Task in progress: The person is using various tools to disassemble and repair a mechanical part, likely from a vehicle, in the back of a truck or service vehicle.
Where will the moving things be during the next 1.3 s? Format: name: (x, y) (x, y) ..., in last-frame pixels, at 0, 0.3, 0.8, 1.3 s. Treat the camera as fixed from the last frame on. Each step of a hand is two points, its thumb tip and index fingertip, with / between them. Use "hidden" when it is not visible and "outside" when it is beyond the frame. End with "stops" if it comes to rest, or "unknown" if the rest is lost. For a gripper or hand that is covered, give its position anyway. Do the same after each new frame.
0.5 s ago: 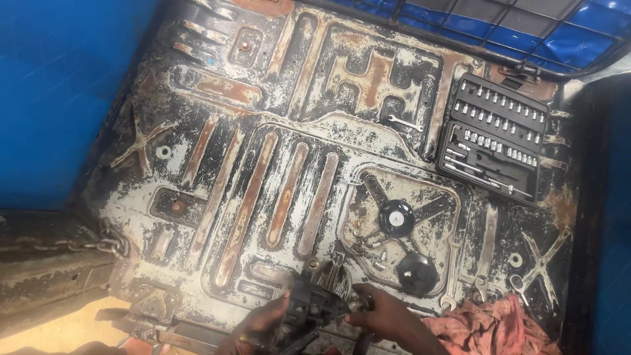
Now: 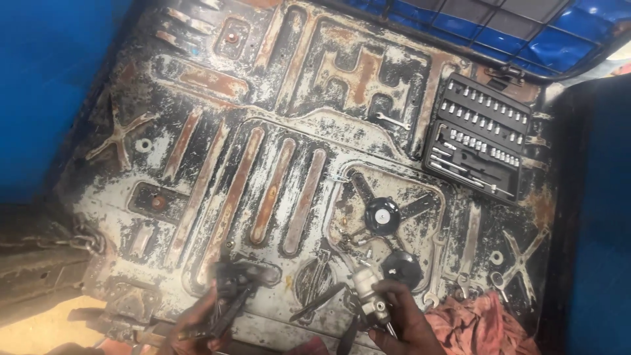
dark metal housing with round opening: (231, 286) (229, 280) (212, 279) (245, 309)
metal cylinder part with white reservoir and flange: (370, 293) (373, 288) (344, 248) (286, 139)
left hand: (226, 289)/(254, 276) (209, 274)/(227, 279) (202, 274)/(203, 274) (240, 306)/(241, 298)
right hand: (372, 335)/(376, 289) (373, 330)/(381, 289) (344, 272)/(357, 239) (301, 130)/(295, 137)

